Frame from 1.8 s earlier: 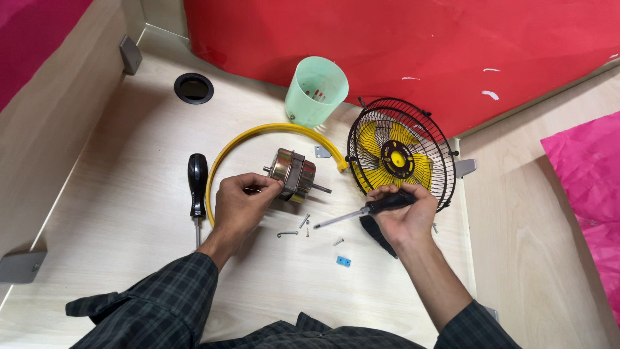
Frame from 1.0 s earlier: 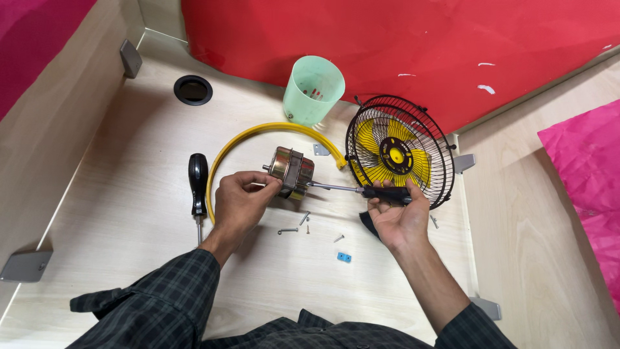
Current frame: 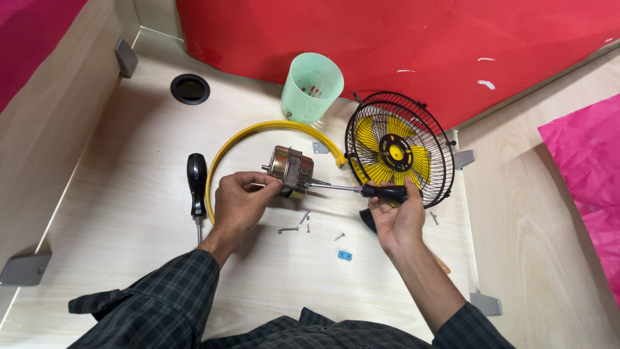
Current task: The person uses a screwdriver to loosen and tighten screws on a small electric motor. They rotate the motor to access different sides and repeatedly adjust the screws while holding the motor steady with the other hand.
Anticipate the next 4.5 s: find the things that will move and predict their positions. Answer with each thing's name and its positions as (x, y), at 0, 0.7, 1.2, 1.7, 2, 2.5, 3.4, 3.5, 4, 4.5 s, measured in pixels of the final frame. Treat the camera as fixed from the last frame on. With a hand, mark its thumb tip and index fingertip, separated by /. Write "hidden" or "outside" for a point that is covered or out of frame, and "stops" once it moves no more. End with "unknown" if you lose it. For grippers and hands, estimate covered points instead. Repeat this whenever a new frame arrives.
black-handled screwdriver: (362, 190) (358, 191) (356, 189) (354, 192) (352, 196) (352, 196) (352, 226) (348, 228) (341, 221) (341, 220)
right hand: (410, 178)/(391, 184) (408, 182)/(386, 186) (402, 178)/(398, 186) (395, 185)/(403, 195) (392, 191)/(388, 194) (383, 188)/(385, 193) (334, 177)/(331, 170) (314, 188)/(318, 181) (297, 186)/(302, 179) (296, 187)/(306, 180)

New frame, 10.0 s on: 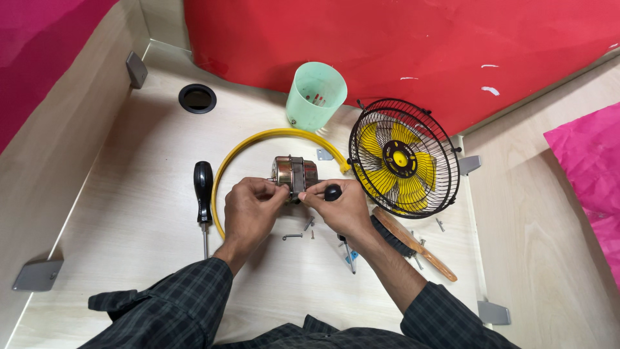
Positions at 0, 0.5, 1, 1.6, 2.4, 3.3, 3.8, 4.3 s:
black-handled screwdriver: (342, 235) (340, 234) (340, 235) (354, 204) (361, 195) (356, 198) (356, 203) (355, 205)
right hand: (302, 198)/(308, 199) (300, 198)/(306, 199) (300, 199)/(306, 201) (384, 172)/(390, 160) (400, 181)/(404, 177) (400, 184)/(396, 186) (406, 193)/(401, 188) (400, 195)/(394, 189)

